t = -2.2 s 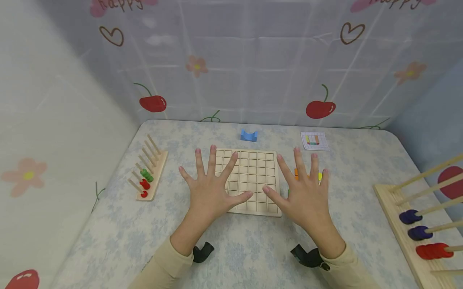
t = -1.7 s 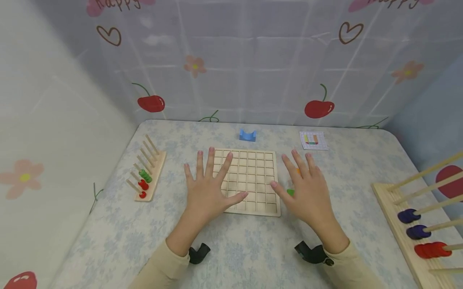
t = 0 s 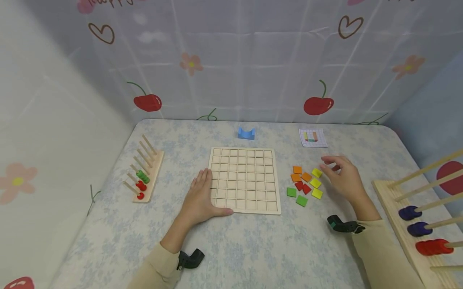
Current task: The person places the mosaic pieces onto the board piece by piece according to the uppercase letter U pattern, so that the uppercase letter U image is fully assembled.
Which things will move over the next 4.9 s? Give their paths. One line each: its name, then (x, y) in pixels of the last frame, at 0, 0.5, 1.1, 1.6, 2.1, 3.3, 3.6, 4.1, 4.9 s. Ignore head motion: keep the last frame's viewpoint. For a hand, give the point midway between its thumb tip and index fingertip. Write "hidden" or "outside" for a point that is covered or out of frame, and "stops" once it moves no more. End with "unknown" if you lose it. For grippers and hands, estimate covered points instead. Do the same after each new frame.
yellow square tile: (317, 173) (317, 173) (315, 172) (316, 172) (305, 163) (230, 156) (227, 156) stops
right hand: (323, 162) (321, 166) (318, 170) (319, 172) (306, 162) (232, 154) (228, 154) (226, 155) (226, 158)

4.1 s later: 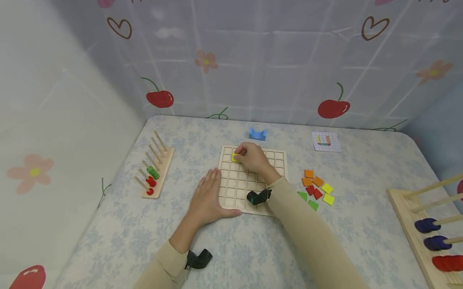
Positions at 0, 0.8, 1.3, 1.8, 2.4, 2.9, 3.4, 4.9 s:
yellow square tile: (327, 189) (327, 189) (327, 189) (327, 189) (327, 189) (327, 189) (327, 188) (315, 175)
right hand: (236, 156) (236, 158) (241, 159) (274, 164) (320, 176) (330, 181) (329, 185) (316, 175)

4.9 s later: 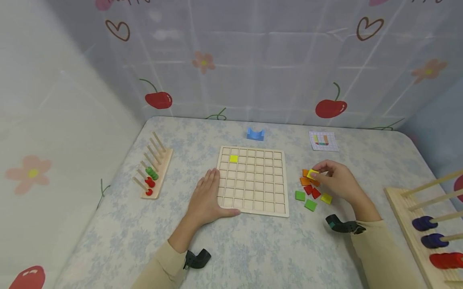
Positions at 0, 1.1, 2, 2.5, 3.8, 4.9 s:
yellow square tile: (313, 174) (240, 165) (232, 166) stops
right hand: (313, 174) (241, 162) (233, 164) (233, 167) (300, 177) (329, 191)

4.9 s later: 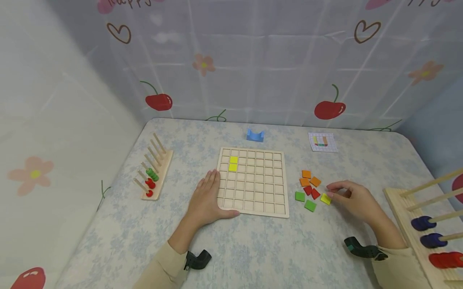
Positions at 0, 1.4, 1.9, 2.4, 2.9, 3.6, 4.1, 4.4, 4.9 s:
yellow square tile: (326, 199) (328, 196) (320, 186) (284, 173) (246, 172) (232, 172) stops
right hand: (328, 191) (327, 196) (320, 185) (286, 172) (247, 171) (233, 171) (232, 174) (232, 175) (235, 177)

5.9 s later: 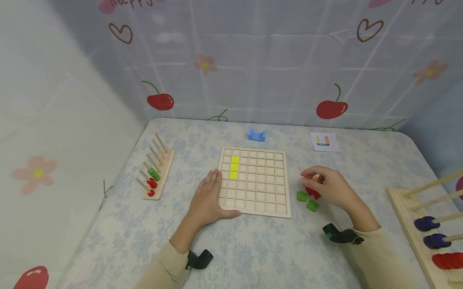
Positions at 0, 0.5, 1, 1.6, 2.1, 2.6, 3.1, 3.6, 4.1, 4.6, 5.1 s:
red quarter-circle tile: (316, 195) (316, 195) (316, 195) (317, 193) (319, 193) (317, 190) (284, 179) (252, 177) (235, 181) stops
right hand: (303, 180) (322, 185) (321, 190) (319, 194) (320, 195) (318, 192) (285, 180) (254, 178) (236, 181) (233, 182) (234, 184)

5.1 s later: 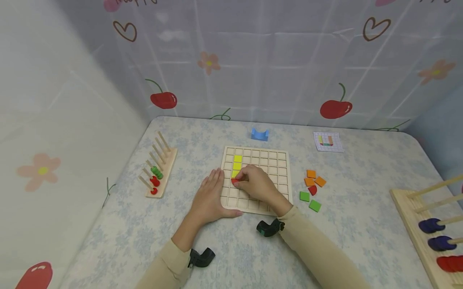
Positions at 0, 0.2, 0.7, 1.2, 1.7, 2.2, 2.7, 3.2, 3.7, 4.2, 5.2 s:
green square tile: (305, 196) (305, 196) (305, 196) (305, 196) (305, 196) (304, 196) (304, 195) (303, 192) (272, 183) (247, 182) (244, 182)
right hand: (236, 183) (237, 186) (253, 183) (288, 184) (304, 187) (305, 190) (305, 195) (304, 192) (272, 182) (248, 180) (244, 183)

